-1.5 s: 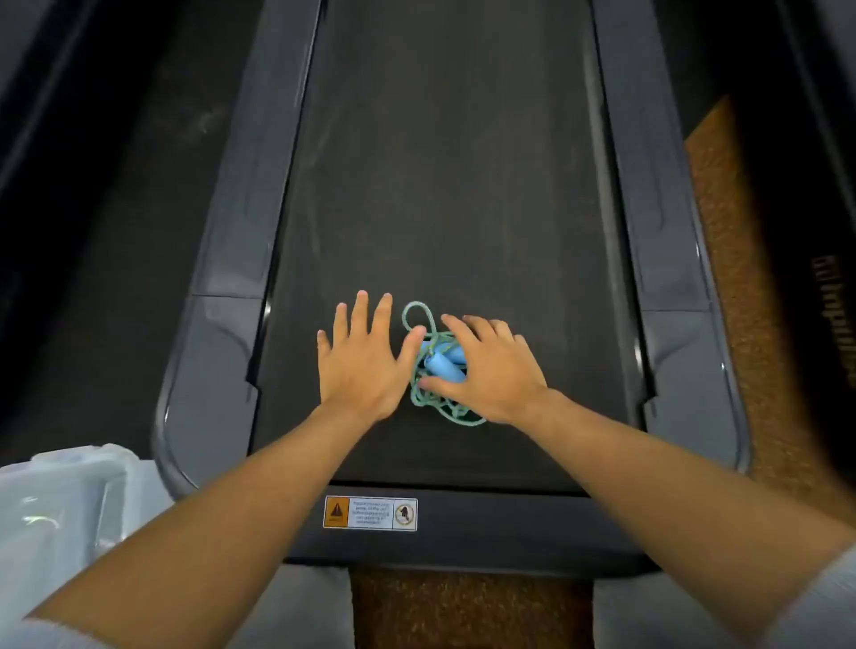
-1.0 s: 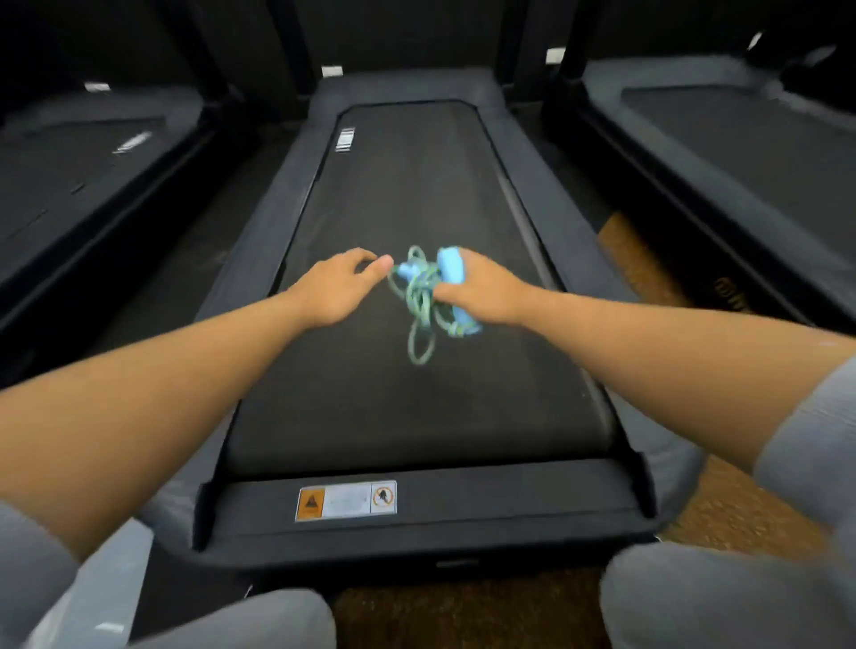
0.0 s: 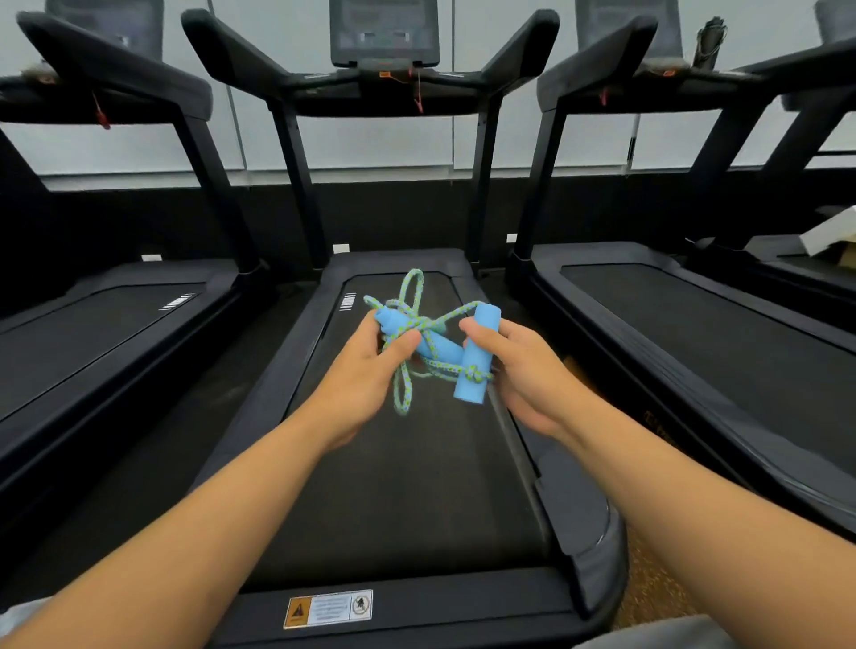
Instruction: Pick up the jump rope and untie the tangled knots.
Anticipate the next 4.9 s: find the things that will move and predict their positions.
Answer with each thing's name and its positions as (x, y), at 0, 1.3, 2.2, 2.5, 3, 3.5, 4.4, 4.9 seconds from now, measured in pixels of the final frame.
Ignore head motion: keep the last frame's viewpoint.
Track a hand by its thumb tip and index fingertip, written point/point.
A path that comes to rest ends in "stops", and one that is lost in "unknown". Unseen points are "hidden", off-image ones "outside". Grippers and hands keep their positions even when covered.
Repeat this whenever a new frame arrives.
green jump rope with blue handles: (428, 341) (380, 366) (383, 386) (390, 377) (410, 365) (407, 371) (322, 320) (331, 330)
left hand: (416, 329)/(419, 324) (368, 367)/(387, 343) (374, 376)/(404, 352) (372, 370)/(388, 354) (444, 389)/(419, 348) (421, 382)/(405, 366) (298, 310)/(274, 292) (321, 308)/(319, 302)
right hand: (462, 325)/(461, 336) (452, 369)/(429, 338) (423, 371)/(405, 390) (429, 357)/(427, 365) (433, 313)/(461, 362) (421, 353)/(437, 350) (547, 341)/(526, 334) (476, 488)/(463, 472)

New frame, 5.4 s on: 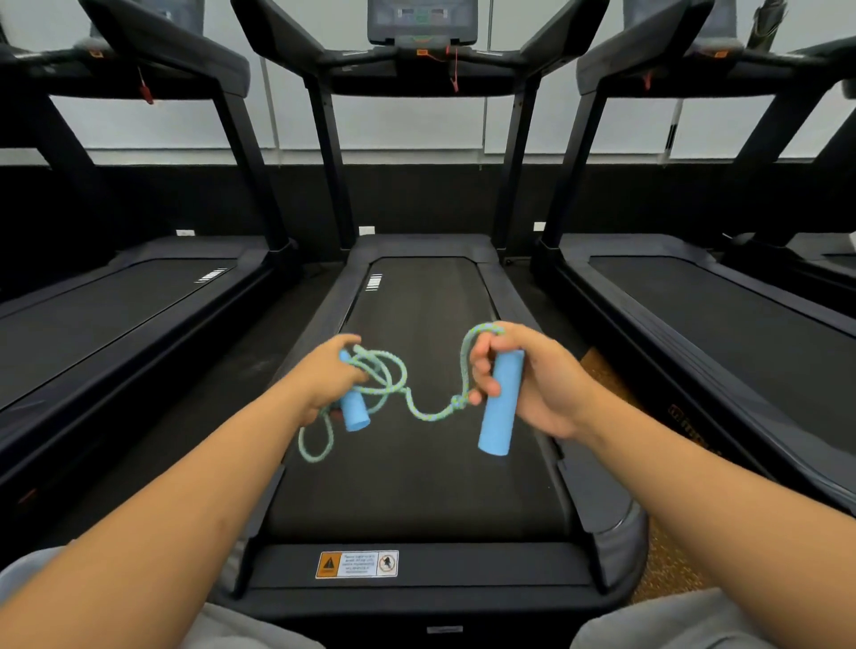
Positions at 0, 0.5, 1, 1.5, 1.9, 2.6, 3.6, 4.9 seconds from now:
green jump rope with blue handles: (399, 388) (479, 404) (491, 353) (441, 331) (444, 351) (454, 347) (462, 356) (431, 345)
left hand: (364, 380)/(367, 344) (463, 426)/(471, 388) (490, 336)/(503, 305) (416, 323)/(416, 325) (437, 355)/(434, 342) (441, 336)/(458, 306) (463, 325)/(454, 332) (415, 318)/(419, 335)
right hand: (485, 347)/(479, 359) (517, 283)/(524, 320) (510, 283)/(499, 312) (486, 302)/(479, 311) (474, 316)/(474, 311) (461, 328)/(469, 310) (471, 336)/(489, 311) (514, 313)/(518, 276)

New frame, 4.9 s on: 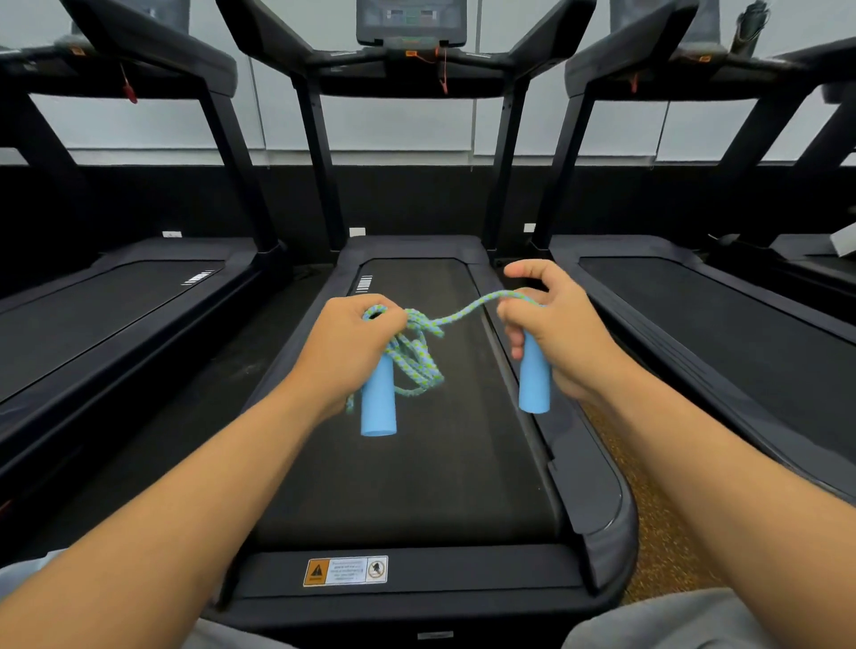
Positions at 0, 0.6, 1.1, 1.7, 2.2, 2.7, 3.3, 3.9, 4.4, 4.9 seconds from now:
green jump rope with blue handles: (417, 348) (445, 364) (448, 374) (425, 339) (445, 346) (432, 361) (408, 332) (385, 321) (397, 343) (427, 340)
left hand: (400, 321)/(405, 338) (432, 329)/(437, 347) (450, 341)/(469, 308) (396, 296)/(398, 304) (445, 345)/(461, 314) (431, 320)/(420, 331) (395, 270)/(401, 276) (366, 261)/(372, 276) (375, 316)/(383, 311) (419, 329)/(422, 327)
right hand: (501, 315)/(505, 277) (452, 340)/(466, 339) (473, 314)/(468, 332) (473, 337)/(478, 351) (475, 336)/(476, 349) (474, 343)/(475, 358) (460, 382)/(461, 380) (441, 352)/(422, 355) (440, 378)/(448, 356) (479, 302)/(469, 306)

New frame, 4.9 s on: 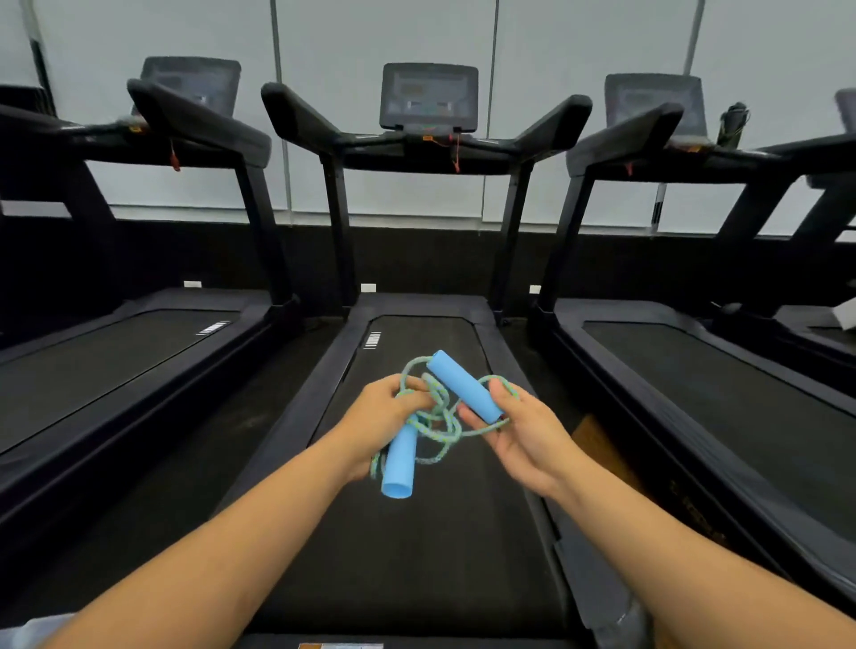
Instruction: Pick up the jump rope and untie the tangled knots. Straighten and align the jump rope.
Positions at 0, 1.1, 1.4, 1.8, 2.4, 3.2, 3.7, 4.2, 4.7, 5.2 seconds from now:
green jump rope with blue handles: (435, 415) (434, 358) (419, 329) (404, 298) (413, 317) (419, 346) (383, 317) (377, 304) (374, 377) (414, 358)
left hand: (428, 404)/(431, 401) (431, 344)/(408, 329) (408, 291)/(414, 277) (401, 257)/(411, 255) (410, 289)/(413, 272) (395, 340)/(356, 365) (331, 327)/(341, 329) (232, 289)/(237, 298) (346, 252)/(352, 267) (373, 255)/(377, 261)
right hand: (486, 380)/(476, 383) (487, 345)/(495, 333) (507, 353)/(517, 350) (497, 473)/(497, 474) (455, 331)/(444, 345) (518, 276)/(505, 299) (533, 283)/(528, 305) (628, 278)/(619, 291) (448, 411)/(451, 423) (393, 387)/(387, 391)

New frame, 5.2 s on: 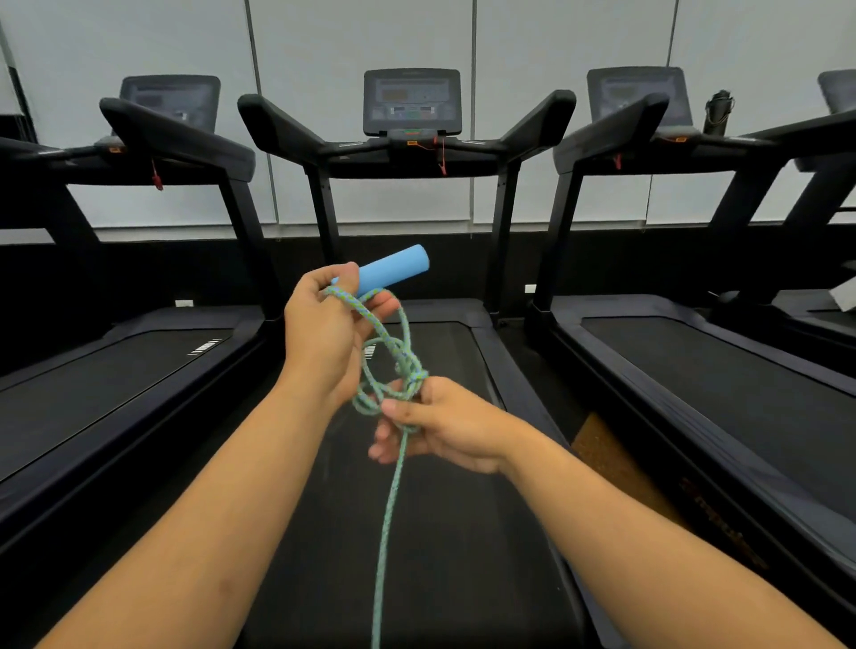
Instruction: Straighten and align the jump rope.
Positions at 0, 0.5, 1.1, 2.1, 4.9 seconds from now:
green jump rope with blue handles: (401, 375) (451, 322) (464, 312) (509, 305) (556, 311)
left hand: (351, 267)/(356, 272) (369, 357)/(364, 366) (393, 302)/(380, 325) (430, 339)/(421, 358) (241, 254)/(246, 266)
right hand: (381, 408)/(375, 412) (472, 297)/(453, 324) (501, 305)/(482, 313) (518, 271)/(482, 284) (593, 288)/(564, 300)

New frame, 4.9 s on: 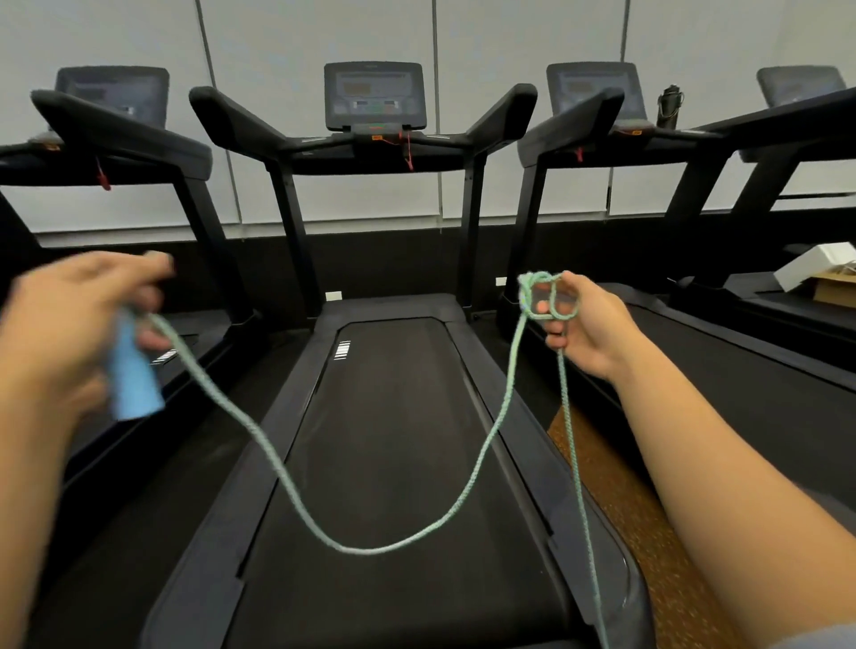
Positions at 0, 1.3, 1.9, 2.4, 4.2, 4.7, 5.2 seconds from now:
green jump rope with blue handles: (528, 301) (432, 335) (423, 351) (418, 374) (462, 377) (509, 355) (429, 348)
left hand: (200, 254)/(206, 266) (431, 339)/(411, 322) (399, 330)/(378, 327) (415, 344)/(408, 297) unknown
right hand: (563, 277)/(535, 290) (428, 288)/(411, 315) (428, 290)/(396, 354) (421, 299)/(395, 343) (495, 346)/(491, 368) (541, 347)/(532, 367) (459, 316)/(447, 339)

